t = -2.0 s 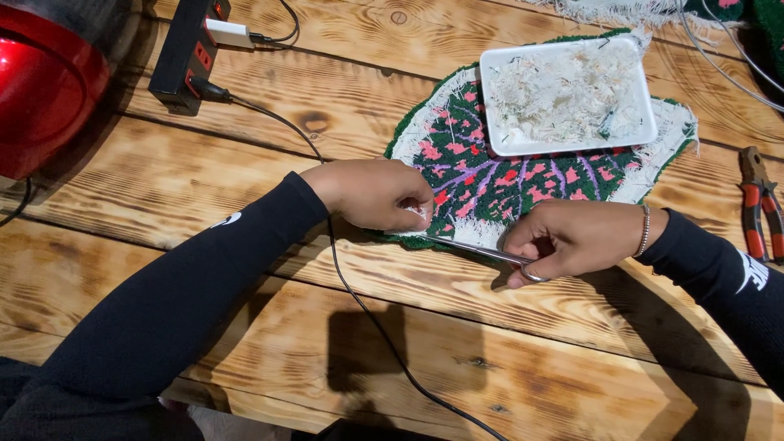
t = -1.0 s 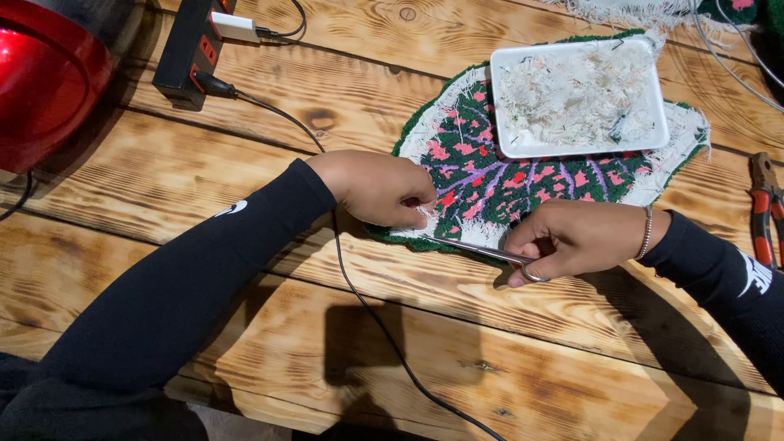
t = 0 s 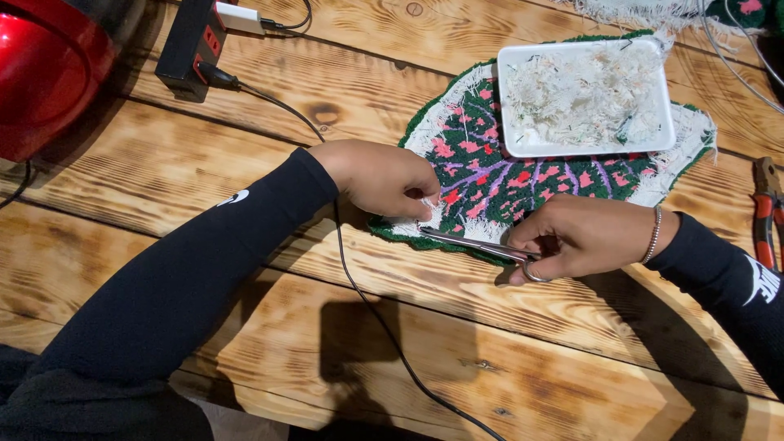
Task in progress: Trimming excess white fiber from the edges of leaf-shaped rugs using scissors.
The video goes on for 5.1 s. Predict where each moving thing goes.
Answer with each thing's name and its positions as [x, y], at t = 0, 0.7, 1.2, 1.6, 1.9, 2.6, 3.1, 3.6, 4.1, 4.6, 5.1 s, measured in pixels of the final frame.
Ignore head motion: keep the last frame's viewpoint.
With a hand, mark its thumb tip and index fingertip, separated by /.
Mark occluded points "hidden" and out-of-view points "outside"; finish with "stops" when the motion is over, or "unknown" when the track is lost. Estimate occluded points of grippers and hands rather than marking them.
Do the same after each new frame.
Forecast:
metal scissors: [485, 247] [486, 242] [480, 240] [471, 238] [467, 245] [491, 248] [523, 236] [500, 245] [492, 249] stops
tuft of white fiber: [432, 211] [429, 204] [433, 197] [432, 195] [433, 192] [481, 142] [523, 85] hidden hidden hidden hidden
left hand: [429, 219]/[416, 213] [425, 208]/[417, 202] [431, 200]/[424, 193] [432, 198]/[424, 192] [430, 195]/[424, 189] [475, 152]/[474, 143] [532, 96]/[539, 76] [409, 237]/[417, 224] [413, 223]/[422, 209] [408, 202]/[404, 197] [401, 212]/[403, 202]
right hand: [512, 286]/[542, 262] [514, 281]/[538, 264] [493, 278]/[534, 265] [482, 278]/[522, 266] [472, 287]/[528, 272] [496, 294]/[558, 284] [523, 283]/[584, 275] [517, 297]/[534, 284] [513, 297]/[536, 281] [510, 297]/[532, 286] [507, 295]/[528, 281]

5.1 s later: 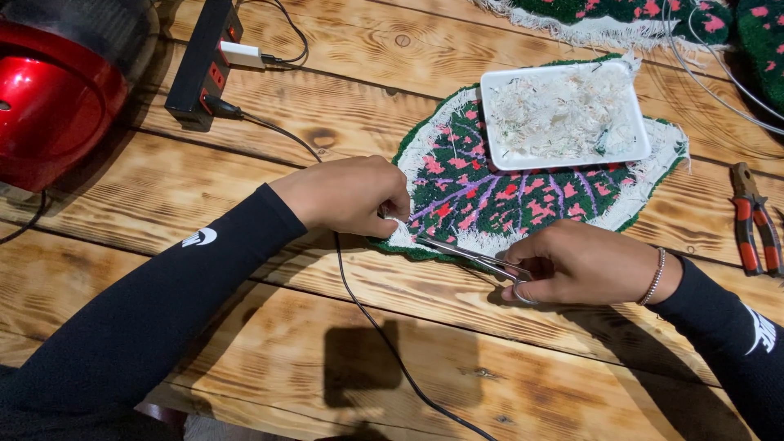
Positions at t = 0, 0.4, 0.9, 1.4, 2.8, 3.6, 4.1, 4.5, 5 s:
metal scissors: [478, 258] [477, 254] [470, 253] [398, 185] [439, 190] [427, 185] [424, 190] [442, 169] [453, 153]
left hand: [392, 226]/[394, 217] [408, 227]/[402, 220] [391, 222]/[394, 209] [386, 214]/[388, 200] [388, 214]/[386, 208] [384, 217]/[386, 211] [389, 209]/[397, 195] [389, 234]/[386, 203] [394, 231]/[400, 200]
right hand: [496, 302]/[516, 288] [496, 293]/[503, 278] [489, 293]/[494, 280] [394, 234]/[410, 221] [407, 231]/[420, 224] [404, 227]/[411, 213] [399, 233]/[410, 215] [403, 217]/[421, 207] [419, 203]/[429, 199]

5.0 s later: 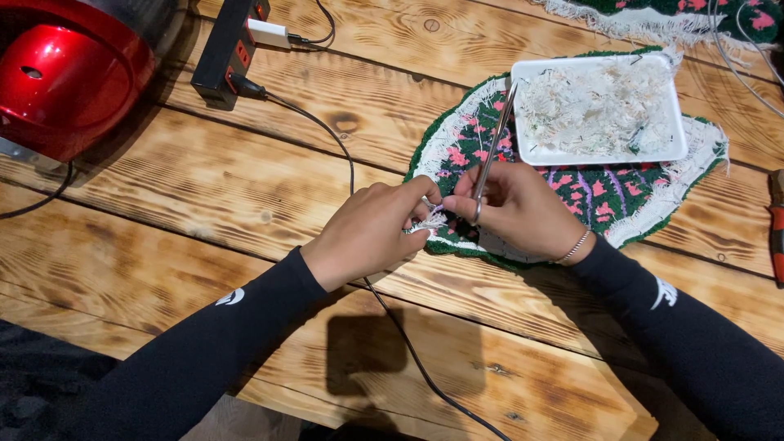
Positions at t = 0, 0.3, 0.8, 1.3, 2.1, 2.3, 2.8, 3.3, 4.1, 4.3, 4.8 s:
metal scissors: [490, 156] [520, 178] [517, 245] [496, 251] [487, 255] [486, 256] [487, 254] stops
small bunch of white threads: hidden [428, 218] [428, 216] [429, 213] [421, 206] stops
left hand: [423, 233]/[431, 202] [426, 226]/[435, 211] [432, 224]/[425, 216] [430, 230]/[436, 216] [430, 225]/[420, 216] stops
right hand: [451, 205]/[460, 202] [523, 240]/[520, 228] [552, 283]/[538, 247] [523, 289]/[529, 268] [508, 296]/[536, 272] [506, 297]/[533, 272] [507, 296]/[536, 268] [509, 292]/[529, 268] [502, 296]/[527, 267] [502, 290]/[524, 264] [503, 288]/[530, 262]

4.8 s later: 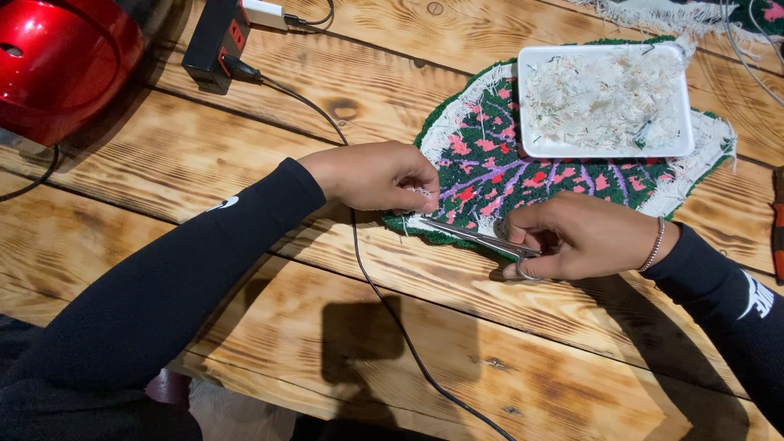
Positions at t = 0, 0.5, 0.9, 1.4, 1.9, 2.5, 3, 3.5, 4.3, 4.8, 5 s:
metal scissors: [484, 240] [480, 238] [478, 237] [477, 232] [485, 234] [527, 239] [522, 236] [496, 241] [629, 165] [651, 142] [602, 77]
green leaf-shaped rug with purple veins: [565, 152] [565, 152] [565, 152] [565, 152] [565, 152] [565, 152] [565, 152] [565, 152] [560, 153] [513, 173] [490, 156]
white foam tray of fiber scraps: [605, 100] [605, 100] [605, 100] [605, 100] [605, 100] [605, 100] [605, 100] [605, 100] [616, 98] [535, 91] [466, 78]
small bunch of white threads: [423, 191] [421, 189] [424, 188] [423, 188] [434, 152] hidden hidden hidden hidden hidden hidden
left hand: [434, 212]/[423, 208] [433, 211]/[423, 207] [432, 208]/[424, 208] [431, 208]/[423, 207] [445, 171]/[446, 169] [579, 87]/[563, 75] [473, 166]/[472, 162] [412, 223]/[411, 214] [477, 94]/[459, 80] [445, 125]/[407, 139] [411, 150]/[380, 180]
right hand: [504, 280]/[531, 254] [507, 267]/[526, 244] [501, 273]/[525, 244] [505, 261]/[523, 235] [512, 269]/[538, 236] [552, 281]/[576, 258] [546, 277]/[564, 256] [525, 286]/[550, 258] [612, 226]/[633, 220] [633, 181]/[634, 180] [580, 116]/[594, 114]

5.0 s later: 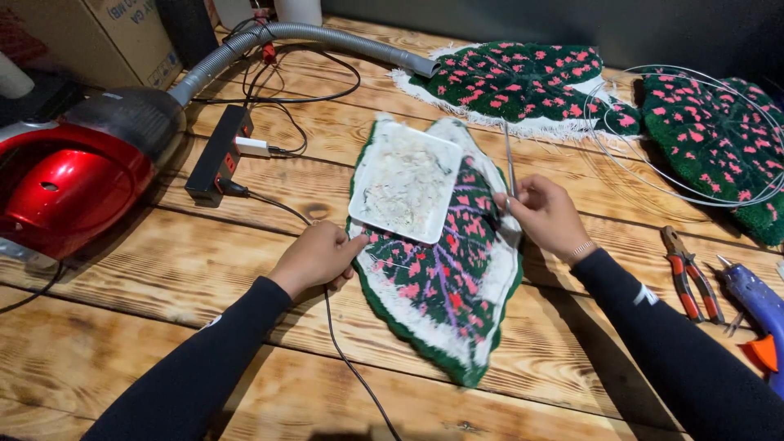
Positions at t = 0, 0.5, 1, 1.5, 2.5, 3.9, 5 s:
metal scissors: [511, 172] [499, 134] [568, 217] [584, 250] [620, 329] [630, 321] [627, 324]
green leaf-shaped rug with purple veins: [435, 239] [433, 215] [442, 205] [446, 194] stops
white foam tray of fiber scraps: [407, 180] [387, 191] [407, 178] stops
left hand: [368, 240]/[344, 267] [446, 273]/[410, 290] [552, 293]/[545, 245] [548, 278]/[555, 267] [562, 278]/[551, 275] [564, 284]/[554, 284] [559, 288]/[557, 285]
right hand: [502, 201]/[512, 199] [500, 169]/[511, 168] [569, 252]/[572, 249] [588, 290]/[594, 285] [642, 371]/[664, 362] [658, 354]/[681, 348] [670, 358]/[684, 346]

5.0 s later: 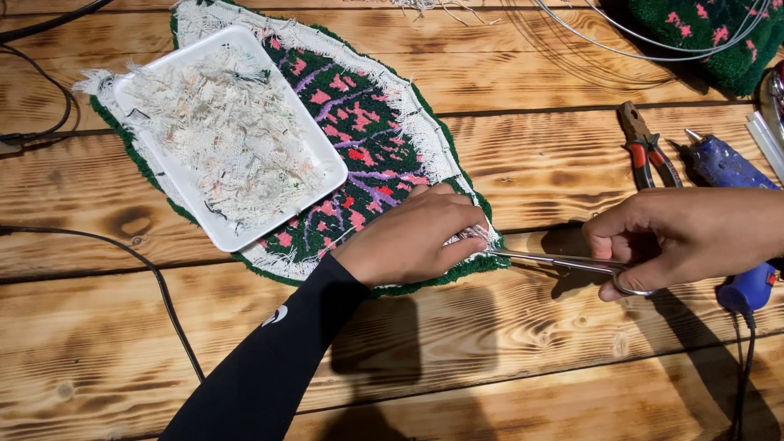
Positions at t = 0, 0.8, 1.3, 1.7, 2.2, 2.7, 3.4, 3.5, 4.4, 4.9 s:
left hand: [483, 248]/[482, 238] [485, 249]/[479, 238] [485, 249]/[481, 241] [486, 249]/[481, 244] [488, 252]/[481, 244] [471, 259]/[479, 236] [472, 260]/[469, 250] [473, 260]/[472, 249] [475, 255]/[478, 242] [477, 257]/[476, 248]
right hand: [613, 296]/[628, 277] [622, 292]/[638, 292] [625, 290]/[621, 291] [622, 290]/[629, 289] [620, 290]/[615, 295] [617, 295]/[613, 294] [615, 295]/[609, 295] [614, 295]/[607, 297] [616, 285]/[620, 284] [604, 291]/[607, 292]

